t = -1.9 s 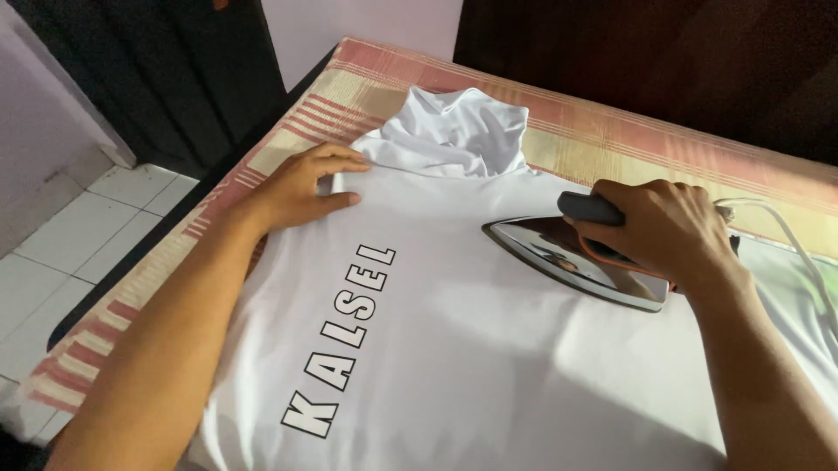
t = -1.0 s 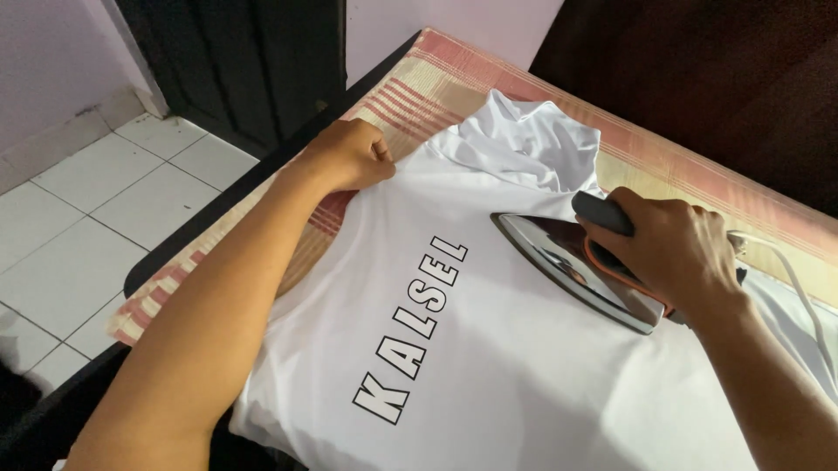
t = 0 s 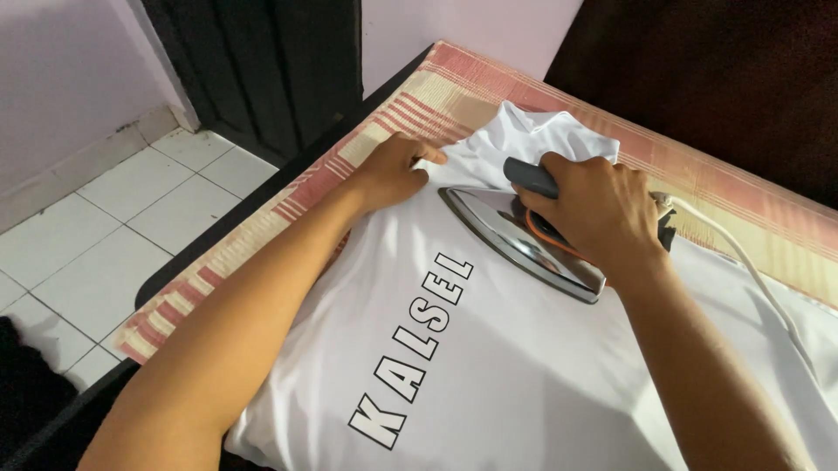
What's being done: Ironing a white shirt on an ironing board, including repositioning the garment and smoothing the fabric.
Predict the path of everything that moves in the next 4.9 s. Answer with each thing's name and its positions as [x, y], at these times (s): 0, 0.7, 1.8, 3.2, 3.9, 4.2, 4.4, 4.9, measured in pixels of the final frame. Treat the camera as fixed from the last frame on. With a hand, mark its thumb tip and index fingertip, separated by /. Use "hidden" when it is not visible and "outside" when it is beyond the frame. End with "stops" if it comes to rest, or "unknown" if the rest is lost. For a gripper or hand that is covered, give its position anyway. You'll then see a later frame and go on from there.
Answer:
steel clothes iron with grey handle and orange trim: [540, 235] [517, 221] [512, 216] [501, 215] [498, 239] [488, 244] [484, 244] [481, 248]
left hand: [421, 172]/[446, 161] [400, 195]/[383, 189] [391, 200]/[366, 208] [382, 204]/[366, 210] [380, 198]/[360, 205] [383, 198]/[362, 202] [389, 191]/[364, 201] [390, 193]/[373, 199]
right hand: [519, 198]/[551, 183] [491, 178]/[528, 170] [505, 168]/[525, 155] [485, 160]/[511, 153] [477, 193]/[503, 174] [460, 204]/[491, 187] [457, 206]/[487, 187] [451, 207]/[482, 189]

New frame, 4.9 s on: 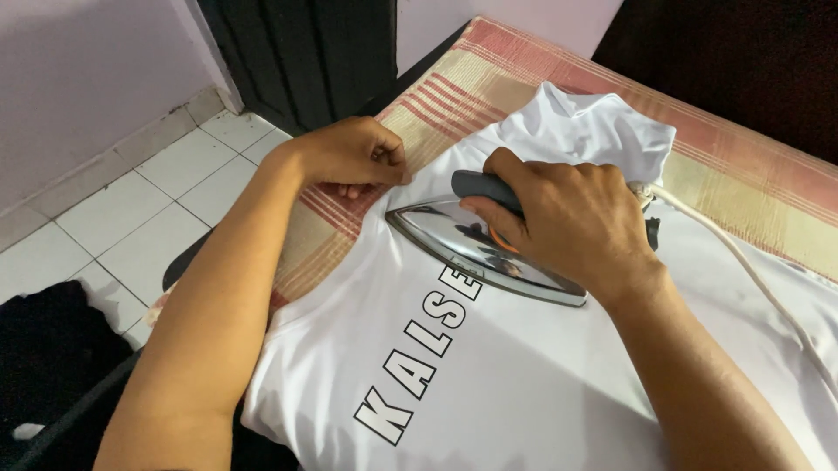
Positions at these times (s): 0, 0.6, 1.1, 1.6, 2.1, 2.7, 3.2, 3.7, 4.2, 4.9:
steel clothes iron with grey handle and orange trim: [504, 245] [513, 231] [528, 218] [529, 217] [534, 220] [537, 219] [536, 217] [539, 213] [538, 213] [541, 220]
right hand: [473, 200]/[510, 181] [478, 177]/[534, 171] [503, 150]/[554, 155] [505, 150]/[555, 160] [513, 151]/[563, 160] [514, 156]/[560, 151] [513, 155]/[563, 156] [513, 148]/[567, 152] [512, 147]/[567, 150] [516, 151]/[570, 156]

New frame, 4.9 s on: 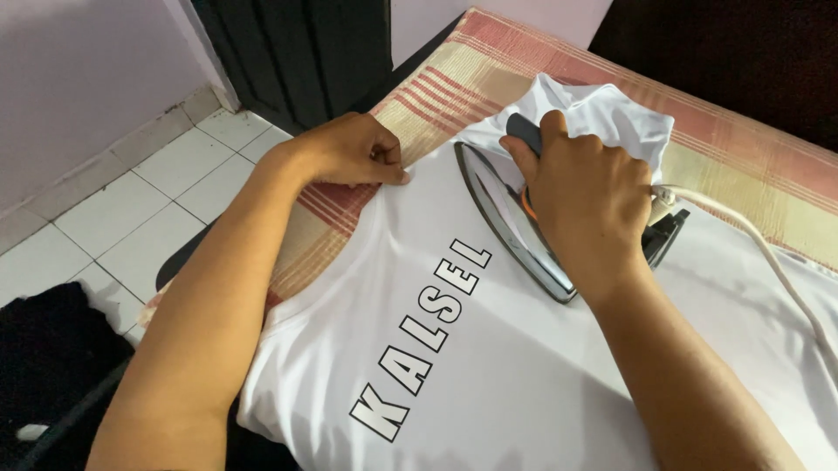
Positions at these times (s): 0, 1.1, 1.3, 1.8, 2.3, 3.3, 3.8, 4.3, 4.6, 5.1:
steel clothes iron with grey handle and orange trim: [537, 213] [529, 211] [530, 213] [530, 229] [521, 230] [490, 244] [480, 254] [469, 257] [468, 251] [489, 240]
left hand: [405, 181]/[384, 185] [406, 181]/[385, 183] [407, 181]/[385, 185] [405, 180]/[383, 185] [404, 182]/[388, 185] [408, 183]/[388, 185] [407, 184]/[389, 184] [406, 184]/[391, 184] [412, 177]/[382, 183] [407, 139]/[386, 179]
right hand: [511, 144]/[565, 148] [514, 155]/[544, 135] [516, 156]/[537, 139] [504, 177]/[537, 156] [502, 184]/[525, 162] [466, 207]/[479, 174] [456, 215]/[469, 189] [438, 223]/[456, 192] [440, 212]/[454, 183] [465, 187]/[490, 169]

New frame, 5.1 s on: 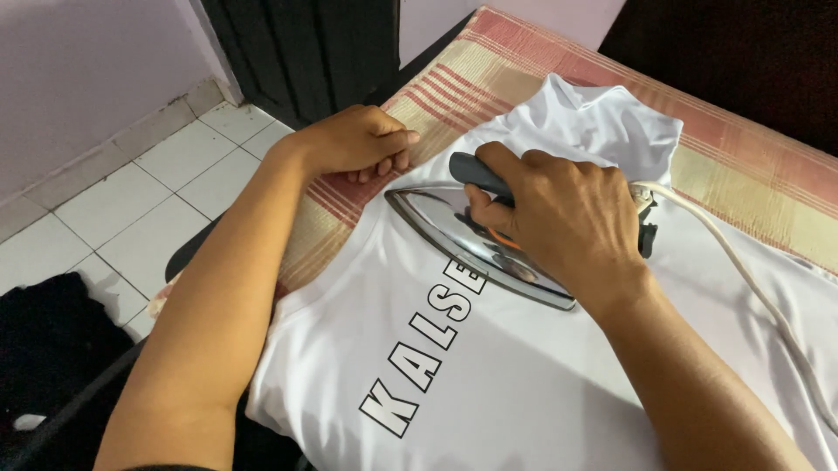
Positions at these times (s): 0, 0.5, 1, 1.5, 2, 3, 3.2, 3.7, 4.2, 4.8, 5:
steel clothes iron with grey handle and orange trim: [500, 239] [540, 218] [545, 210] [557, 281] [666, 460] [775, 370] [774, 376] [778, 342] outside outside outside
white T-shirt with KALSEL print: [557, 348] [557, 350] [556, 349] [549, 363] [547, 357] [567, 371] stops
left hand: [420, 136]/[397, 176] [424, 178]/[390, 175] [415, 188]/[398, 181] [416, 187]/[400, 183] [418, 188]/[401, 184] [663, 426]/[632, 334] [662, 426]/[633, 335] [663, 425]/[638, 335] [640, 411]/[626, 327] [628, 410]/[644, 332] [627, 410]/[642, 334]
right hand: [478, 186]/[504, 169] [525, 157]/[559, 150] [526, 151]/[567, 147] [533, 231]/[565, 208] [651, 423]/[686, 384] [764, 306]/[800, 297] [758, 318]/[797, 308] [761, 272]/[810, 276] outside outside outside

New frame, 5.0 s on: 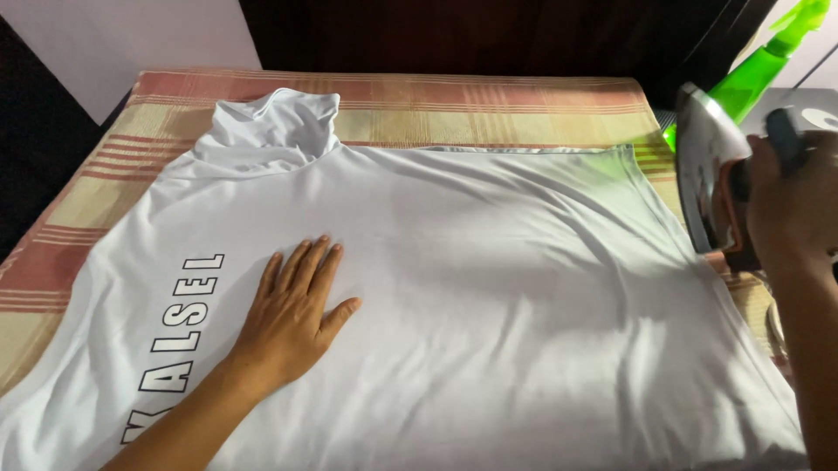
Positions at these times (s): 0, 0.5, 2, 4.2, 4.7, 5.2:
steel clothes iron with grey handle and orange trim: [727, 181] [778, 175] [726, 199] [681, 189] stops
white T-shirt with KALSEL print: [380, 310] [380, 310] [380, 310] [380, 310] [380, 310] [359, 295]
left hand: [353, 302]/[338, 248] [357, 302]/[342, 247] [353, 298]/[342, 252] [182, 294]/[147, 260] [175, 240]/[114, 219] [148, 233]/[130, 253]
right hand: [758, 138]/[793, 143] [837, 184]/[811, 199] [764, 216]/[755, 214] [680, 290]/[685, 311] [514, 253]/[516, 219] [403, 162]/[413, 151]

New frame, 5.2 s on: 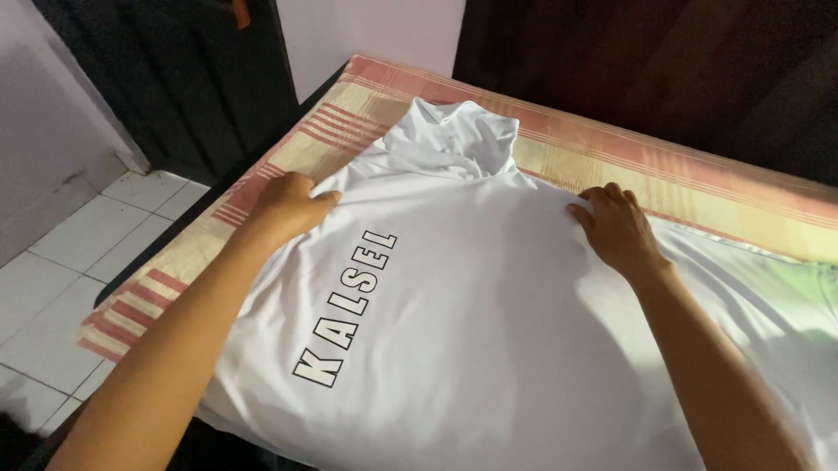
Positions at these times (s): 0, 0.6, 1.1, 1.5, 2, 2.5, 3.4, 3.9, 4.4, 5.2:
steel clothes iron with grey handle and orange trim: outside outside outside outside outside outside outside outside [729, 238] [513, 182]
white T-shirt with KALSEL print: [498, 321] [489, 359] [499, 346] [489, 346] [487, 344] [493, 346] [510, 359] stops
left hand: [342, 199]/[316, 209] [353, 288]/[307, 265] [435, 183]/[442, 171] [428, 158]/[428, 157] [438, 178]/[446, 158] [428, 188]/[436, 173] [618, 352]/[623, 307] [580, 322]/[572, 279] [469, 250]/[463, 247] [408, 205]/[408, 201]
right hand: [576, 207]/[585, 199] [598, 274]/[616, 281] [534, 200]/[548, 196] [541, 192]/[551, 189] [545, 191]/[556, 182] [528, 197]/[523, 189] [799, 331]/[830, 369] outside [756, 187]/[803, 205] [503, 154]/[516, 143]

